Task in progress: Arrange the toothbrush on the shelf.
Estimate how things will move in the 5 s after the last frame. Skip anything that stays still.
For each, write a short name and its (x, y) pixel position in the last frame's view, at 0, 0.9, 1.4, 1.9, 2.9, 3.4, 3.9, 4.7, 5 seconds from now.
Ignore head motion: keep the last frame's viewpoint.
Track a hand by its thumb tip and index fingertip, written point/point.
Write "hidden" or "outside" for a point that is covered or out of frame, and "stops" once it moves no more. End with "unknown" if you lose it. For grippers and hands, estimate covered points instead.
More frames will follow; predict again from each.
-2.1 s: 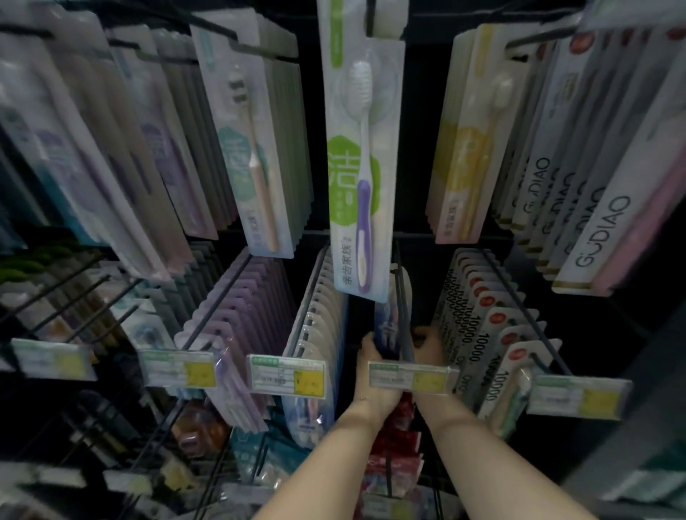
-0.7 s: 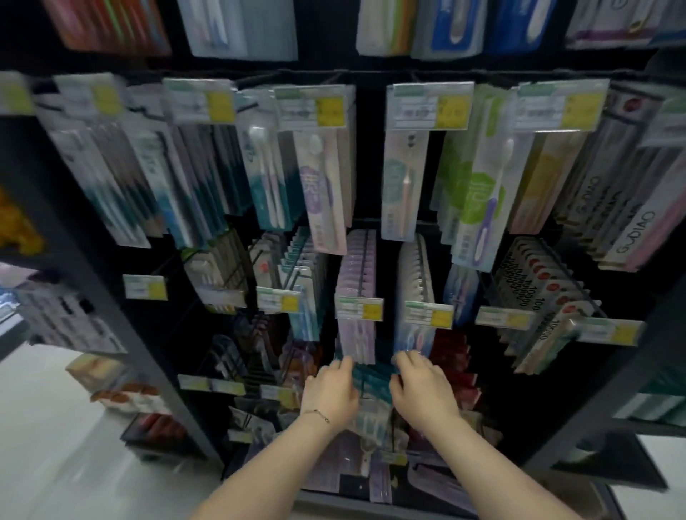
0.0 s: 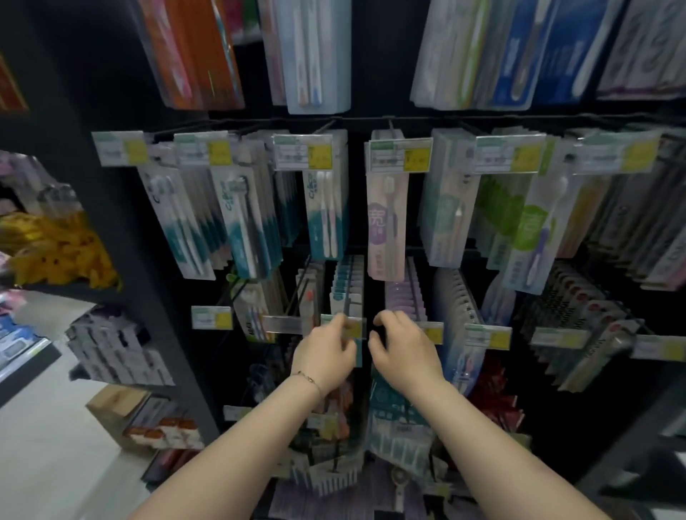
green-label packs of purple toothbrushes: (536, 220) (536, 220) (536, 220) (536, 220) (536, 220) (543, 210) (543, 201) (540, 214) (540, 214)
left hand: (351, 334)/(351, 326) (378, 206)/(364, 182) (379, 201)/(372, 180) (380, 201)/(379, 185) (472, 255)/(466, 249) (530, 219)/(511, 184) (530, 208)/(548, 176) (593, 251)/(587, 240) (682, 240)/(675, 209)
right hand: (371, 330)/(376, 324) (385, 221)/(406, 190) (386, 210)/(403, 184) (389, 202)/(393, 169) (494, 247)/(493, 248) (556, 224)/(571, 189) (542, 215)/(560, 184) (630, 255)/(632, 264) outside

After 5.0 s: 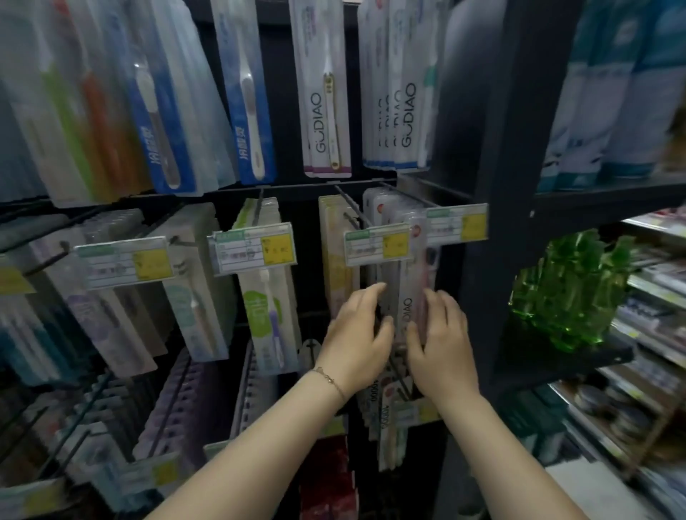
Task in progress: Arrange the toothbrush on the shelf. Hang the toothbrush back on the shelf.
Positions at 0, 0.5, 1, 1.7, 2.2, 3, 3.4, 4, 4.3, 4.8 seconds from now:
white GUDIAO packs of pink toothbrushes: (412, 281) (404, 267) (394, 267) (401, 275) stops
toothbrush packs marked 10000: (388, 413) (388, 413) (388, 413) (388, 413) (388, 413) (392, 394) (387, 382) (383, 391) stops
left hand: (390, 311)/(386, 278) (415, 274)/(407, 236) (405, 270)/(407, 239) (395, 398)/(389, 383) (399, 453)/(393, 443) (402, 449)/(383, 395) (404, 430)/(374, 382) (361, 475)/(352, 443) (317, 511)/(312, 481) outside/(204, 516)
right hand: (412, 320)/(426, 290) (412, 288)/(434, 254) (397, 290)/(424, 255) (417, 389)/(413, 370) (420, 438)/(420, 430) (401, 444)/(398, 399) (395, 425)/(390, 412) (391, 459)/(390, 428) (356, 492)/(349, 455) outside/(251, 504)

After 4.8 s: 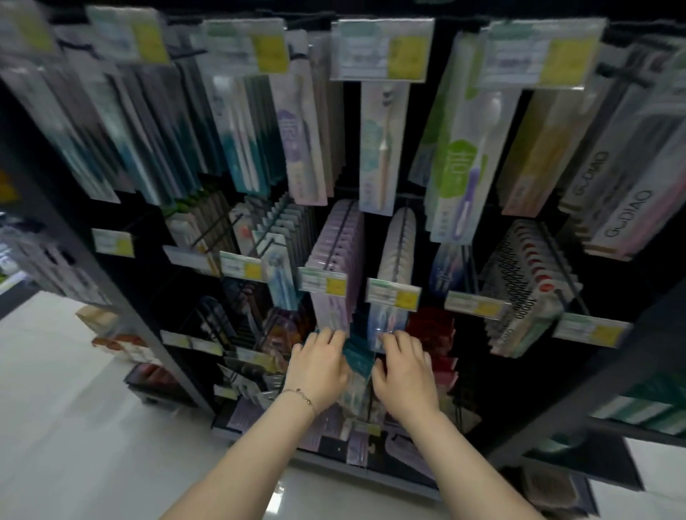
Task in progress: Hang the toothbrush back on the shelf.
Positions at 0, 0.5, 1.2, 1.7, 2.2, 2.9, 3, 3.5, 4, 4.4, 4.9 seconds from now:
left hand: (344, 356)/(345, 333) (290, 342)/(295, 320) (259, 314)/(258, 295) unknown
right hand: (377, 368)/(382, 341) (323, 361)/(333, 336) (275, 322)/(280, 301) unknown

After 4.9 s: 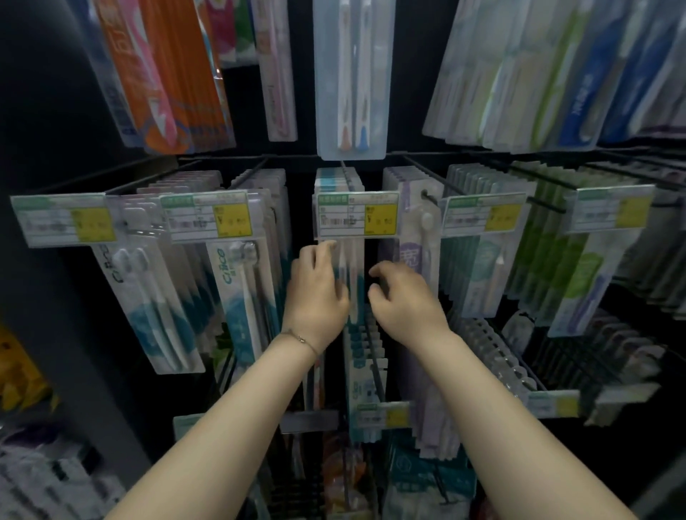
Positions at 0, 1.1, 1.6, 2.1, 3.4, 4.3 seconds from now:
pink toothbrush packs with purple label: (416, 244) (413, 251) (423, 248) (403, 255) stops
teal packs of grey and white toothbrushes: (247, 289) (247, 289) (247, 289) (247, 289) (253, 266) (240, 263)
left hand: (338, 280)/(334, 245) (411, 286)/(397, 231) (369, 302)/(370, 295) (258, 314)/(250, 304) (253, 294)/(227, 235) (193, 313)/(191, 298)
right hand: (372, 280)/(370, 264) (419, 280)/(434, 225) (404, 295)/(400, 267) (307, 311)/(304, 277) (261, 289)/(269, 230) (228, 302)/(222, 276)

